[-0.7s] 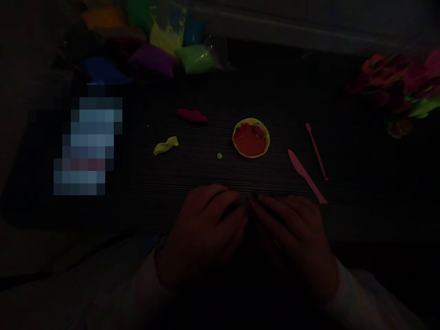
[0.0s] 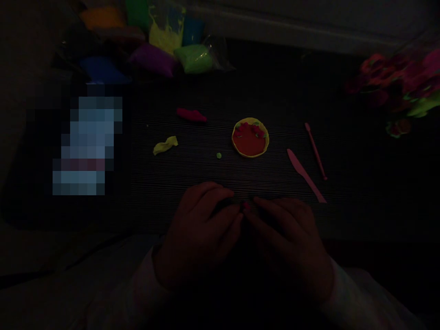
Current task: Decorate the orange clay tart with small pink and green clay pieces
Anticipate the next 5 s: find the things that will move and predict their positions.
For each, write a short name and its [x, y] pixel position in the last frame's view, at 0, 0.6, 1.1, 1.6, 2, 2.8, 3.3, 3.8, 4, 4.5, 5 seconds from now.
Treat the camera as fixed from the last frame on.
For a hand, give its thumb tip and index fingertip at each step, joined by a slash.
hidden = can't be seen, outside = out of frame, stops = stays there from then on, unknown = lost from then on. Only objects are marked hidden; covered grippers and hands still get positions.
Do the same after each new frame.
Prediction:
pink clay log: [191, 115] [191, 115] [191, 115] [191, 115] [191, 115] hidden [336, 289] [231, 149] [208, 118] [206, 115] [201, 126]
tiny pink clay ball: [245, 206] [243, 205] [248, 201] [269, 170] hidden hidden [274, 164] stops
small pink clay piece: hidden hidden hidden hidden hidden hidden hidden hidden [300, 226] [247, 191] [225, 260]
left hand: [234, 216]/[239, 210] [231, 209]/[235, 206] [229, 209]/[234, 206] [226, 207]/[236, 204] [187, 159]/[206, 142] unknown
right hand: [255, 231]/[244, 214] [253, 219]/[245, 207] [255, 209]/[250, 197] [273, 181]/[269, 173] [269, 177]/[270, 161] unknown

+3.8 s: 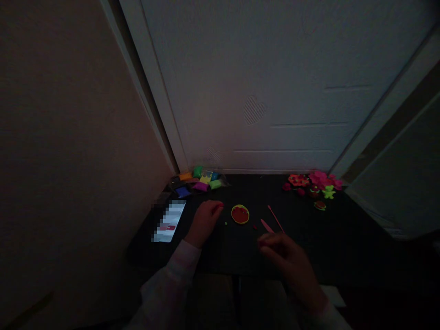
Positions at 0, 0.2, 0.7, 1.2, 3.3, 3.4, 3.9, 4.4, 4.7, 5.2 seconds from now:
pink clay log: [233, 221] [224, 208] [222, 206] [220, 211] stops
small pink clay piece: [258, 242] [252, 241] [241, 239] [230, 267] hidden hidden hidden hidden hidden hidden
left hand: [221, 210]/[223, 208] [226, 209]/[225, 203] [224, 207]/[225, 201] [222, 234]/[234, 233] [222, 231]/[234, 214] [220, 231]/[232, 213] [231, 236]/[235, 215] [239, 243]/[239, 219] [236, 238]/[237, 217] [238, 240]/[242, 222]
right hand: [264, 255]/[268, 254] [240, 236]/[243, 236] [240, 237]/[242, 239] [230, 263]/[231, 265] [242, 241]/[251, 207] [256, 246]/[253, 202] [285, 242]/[271, 197] [273, 232]/[271, 198] [277, 241]/[264, 201] [266, 242]/[266, 205]

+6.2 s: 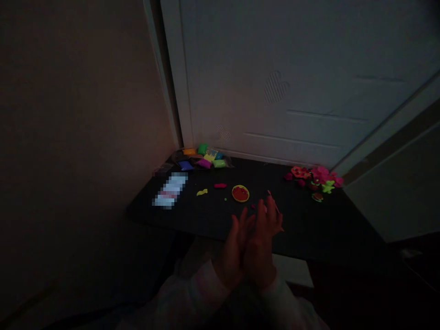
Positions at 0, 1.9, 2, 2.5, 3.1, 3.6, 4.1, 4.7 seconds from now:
left hand: [236, 217]/[251, 209] [232, 214]/[249, 204] [233, 215]/[251, 207] [235, 215]/[255, 214] [219, 203]/[240, 201] [211, 196]/[220, 195] stops
right hand: [256, 228]/[263, 198] [236, 222]/[242, 194] [243, 217]/[248, 190] [255, 206]/[257, 182] [239, 228]/[238, 223] [246, 228]/[245, 215] [248, 233]/[247, 216] [244, 234]/[242, 218]

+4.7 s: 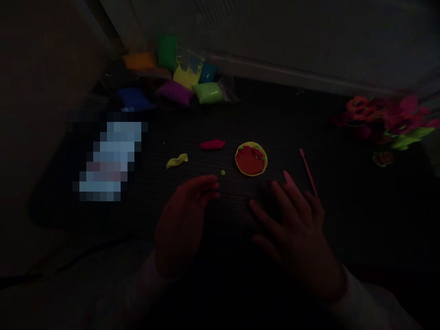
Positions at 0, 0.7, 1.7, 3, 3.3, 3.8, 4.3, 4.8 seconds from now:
small pink clay piece: hidden hidden [234, 216] hidden [234, 212] [239, 204] [244, 197] [247, 195]
right hand: [251, 236]/[248, 205] [247, 238]/[245, 205] [241, 247]/[235, 212] [240, 242]/[237, 206] [238, 243]/[235, 208] [239, 239]/[236, 203] [239, 234]/[239, 199] [242, 229]/[242, 196]

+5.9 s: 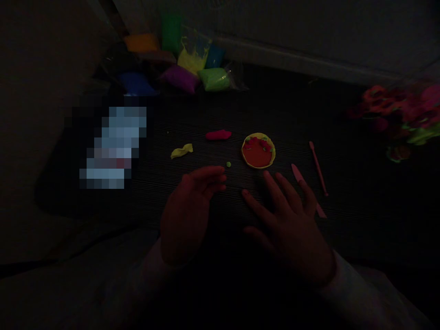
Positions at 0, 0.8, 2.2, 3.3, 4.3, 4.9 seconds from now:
small pink clay piece: [245, 194] [255, 198] [256, 202] stops
left hand: [186, 170]/[216, 170] [202, 180]/[219, 171] [210, 179]/[224, 172] [225, 190]/[237, 182] [249, 205]/[254, 200] [247, 210]/[257, 198]
right hand: [244, 227]/[242, 194] [265, 211]/[254, 199] [267, 230]/[263, 203] [260, 209]/[264, 198] [258, 207]/[257, 200] [267, 219]/[263, 203]

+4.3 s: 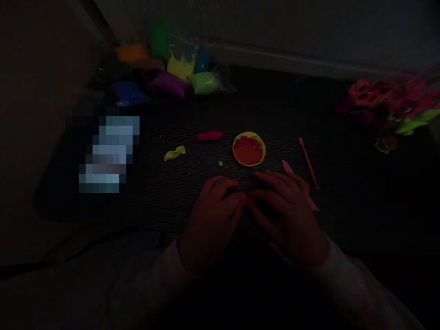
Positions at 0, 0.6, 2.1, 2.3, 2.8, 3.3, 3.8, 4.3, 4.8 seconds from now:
left hand: [242, 202]/[246, 197] [240, 207]/[249, 195] [239, 220]/[241, 201] stops
right hand: [251, 204]/[250, 197] [259, 215]/[255, 200] [251, 225]/[249, 201] [251, 224]/[249, 201] [249, 224]/[248, 198] [250, 222]/[247, 197] [249, 224]/[244, 205] [251, 222]/[247, 204] [248, 224]/[246, 201]

